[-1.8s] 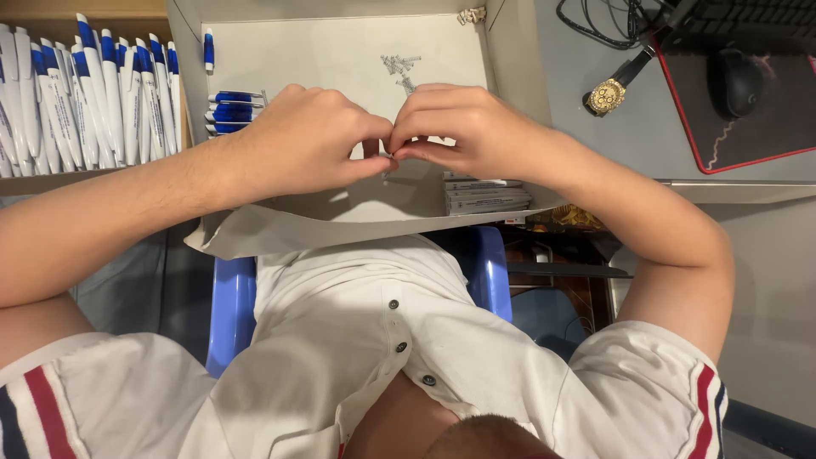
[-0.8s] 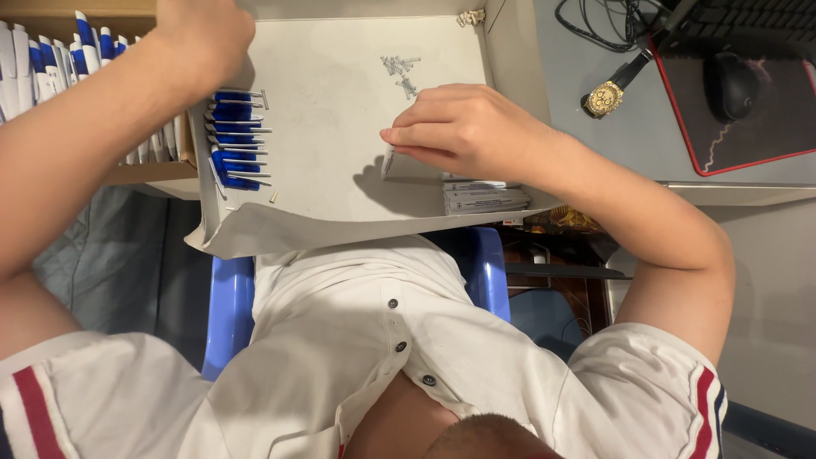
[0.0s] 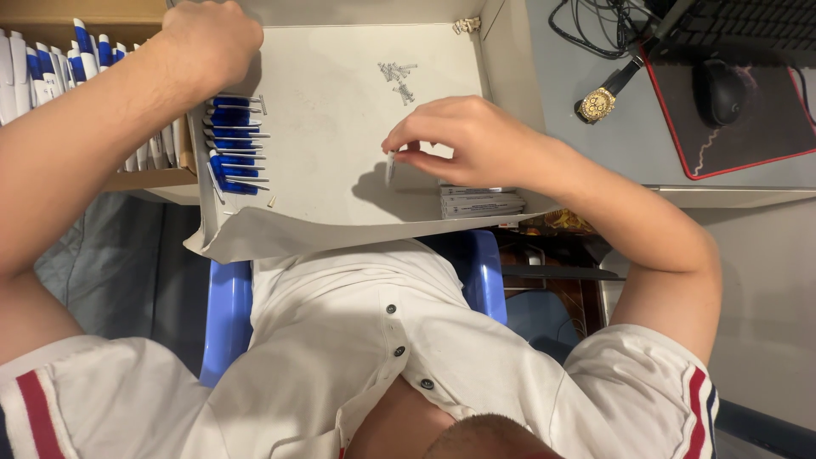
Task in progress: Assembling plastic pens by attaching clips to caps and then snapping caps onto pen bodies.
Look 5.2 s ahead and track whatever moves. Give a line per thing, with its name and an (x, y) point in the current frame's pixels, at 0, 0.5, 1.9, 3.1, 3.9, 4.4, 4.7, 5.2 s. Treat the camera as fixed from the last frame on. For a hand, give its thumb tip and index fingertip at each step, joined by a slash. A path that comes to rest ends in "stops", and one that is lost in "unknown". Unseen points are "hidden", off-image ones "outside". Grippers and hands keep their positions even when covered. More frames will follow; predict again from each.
white pen barrel: (389, 168) hidden (419, 133) (423, 157) (434, 162) (427, 169) (425, 160) (417, 162)
blue pen cap with clip: hidden hidden (381, 134) (370, 153) (381, 158) (346, 172) (349, 165) (344, 169)
left hand: (208, 55)/(225, 59) (227, 48)/(242, 40) (350, 134)/(386, 119) (371, 164)/(385, 146) (385, 165)/(387, 159) (354, 177)/(360, 163) (360, 170)/(371, 151) (371, 174)/(371, 152)
right hand: (401, 157)/(391, 152) (423, 114)/(394, 116) (406, 140)/(394, 123) (398, 165)/(399, 138) (404, 174)/(412, 146) (469, 169)/(466, 162) (470, 156)/(461, 152) (469, 149)/(452, 164)

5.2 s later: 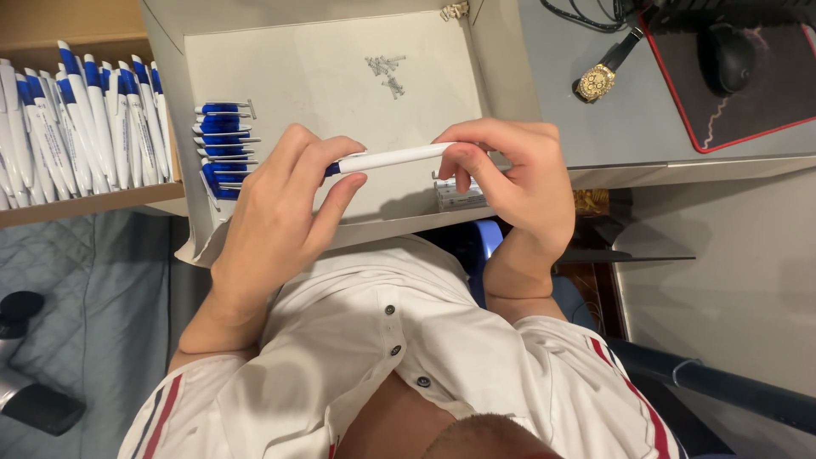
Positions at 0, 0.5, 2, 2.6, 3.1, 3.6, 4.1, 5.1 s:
left hand: (355, 172)/(354, 148) (367, 175)/(369, 146) (361, 173)/(368, 153) (368, 178)/(375, 160) (353, 169)/(363, 169) (351, 166)/(367, 164) (330, 164)/(365, 147) (342, 162)/(349, 149)
right hand: (453, 138)/(438, 155) (463, 133)/(466, 181) (456, 136)/(454, 168) (470, 126)/(481, 191) (452, 146)/(446, 143) (445, 151)/(445, 153) (451, 146)/(453, 160) (475, 140)/(476, 193)

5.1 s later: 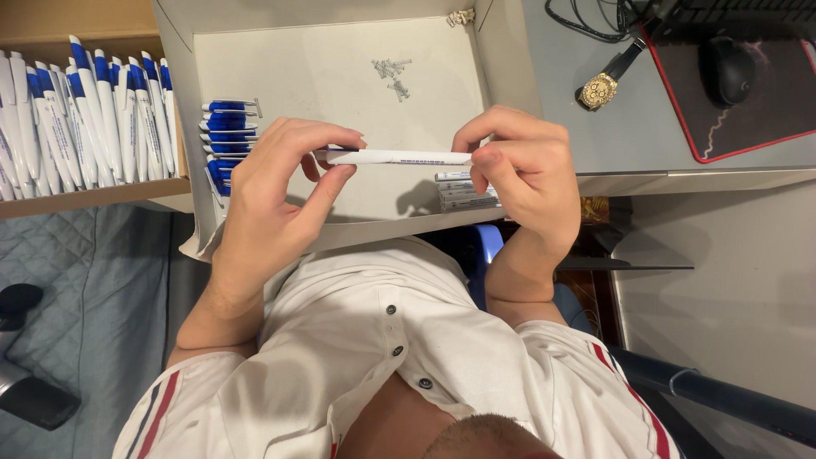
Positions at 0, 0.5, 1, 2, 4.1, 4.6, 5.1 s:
left hand: (350, 160)/(357, 147) (353, 168)/(350, 136) (334, 158)/(342, 141) (342, 163)/(338, 133) unknown
right hand: (483, 141)/(481, 194) (473, 145)/(454, 154) (457, 141)/(445, 138) (465, 138)/(447, 138) (452, 151)/(437, 159) stops

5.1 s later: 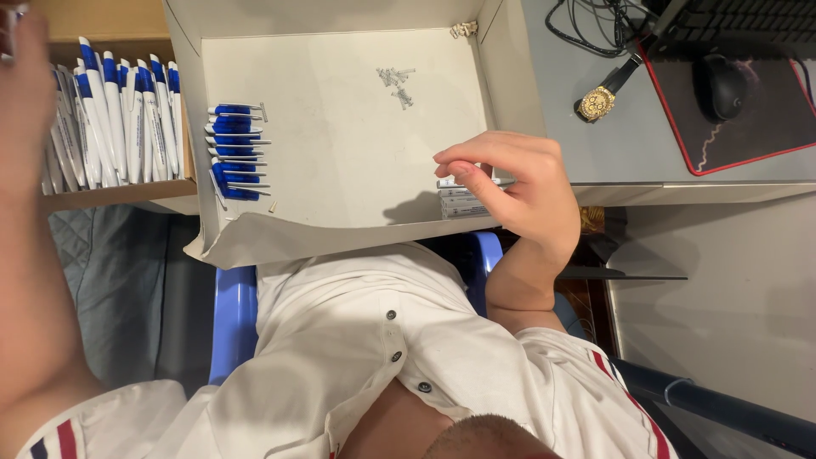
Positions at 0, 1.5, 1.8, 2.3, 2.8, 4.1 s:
left hand: (40, 20)/(45, 56) (341, 56)/(336, 50) (481, 170)/(485, 164) (521, 162)/(540, 154) (502, 162)/(491, 146) (511, 178)/(501, 175)
right hand: (456, 159)/(442, 166) (340, 207)/(366, 195) (335, 190)/(336, 202) (337, 194)/(338, 204) (379, 211)/(380, 219) (344, 217)/(345, 223)

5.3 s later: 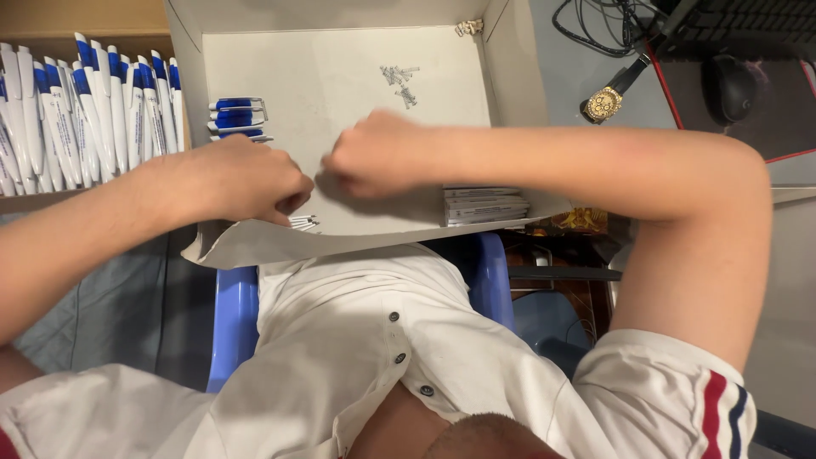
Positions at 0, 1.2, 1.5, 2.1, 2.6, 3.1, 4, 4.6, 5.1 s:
thin white ink refill: (301, 221) (300, 224) (261, 111) (282, 94) (287, 103) (296, 103) (354, 126) (373, 142) (381, 168)
left hand: (277, 227)/(272, 214) (270, 213)/(260, 223) (271, 127)/(269, 129) (273, 131)/(236, 108) (259, 112)/(241, 116) (271, 100)/(249, 110) (351, 127)/(339, 114) (372, 157)/(338, 138) (361, 165)/(366, 160)
right hand: (348, 180)/(359, 174) (418, 84)/(411, 91) (420, 83)/(412, 88) (414, 84)/(413, 86) (415, 82)/(416, 88) (417, 83)/(416, 89) (387, 123)/(380, 125) (411, 145)/(409, 150) (412, 177)/(403, 174)

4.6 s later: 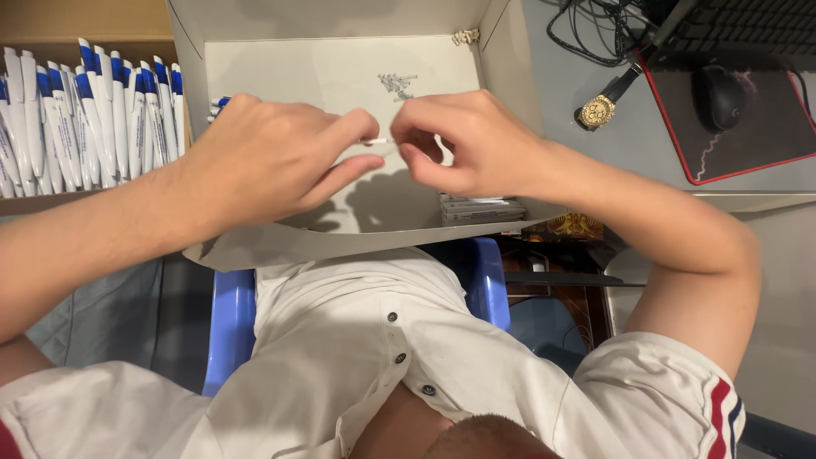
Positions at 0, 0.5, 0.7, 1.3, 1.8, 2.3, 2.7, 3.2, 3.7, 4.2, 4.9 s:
thin white ink refill: (374, 142) (381, 167) (386, 174) (386, 179) (370, 184) (366, 177) (363, 179) (364, 175) (376, 175) (383, 175) hidden
small metal spring: hidden (397, 173) (396, 179) (396, 179) (387, 184) (379, 177) (375, 180) (376, 175) (389, 175) (393, 176) hidden
white pen barrel: hidden hidden hidden hidden (476, 191) (476, 191) (470, 190) (453, 154) (418, 172) (411, 179) (405, 184)
left hand: (372, 156)/(339, 137) (362, 163)/(366, 158) (364, 169)/(370, 164) (379, 178)/(372, 167) (361, 179)/(351, 174) (355, 168)/(338, 171) (349, 171)/(334, 173) (351, 167)/(338, 167) (365, 164)/(343, 172) (365, 158)/(340, 173) (375, 168)/(360, 174)
right hand: (410, 144)/(408, 149) (412, 176)/(403, 172) (412, 180)/(406, 180) (406, 181)/(402, 179) (411, 172)/(421, 156) (450, 178)/(458, 167) (452, 186)/(455, 184) (451, 162)/(455, 154) (433, 168)/(408, 166) (414, 182)/(399, 171) (403, 203)/(401, 174)

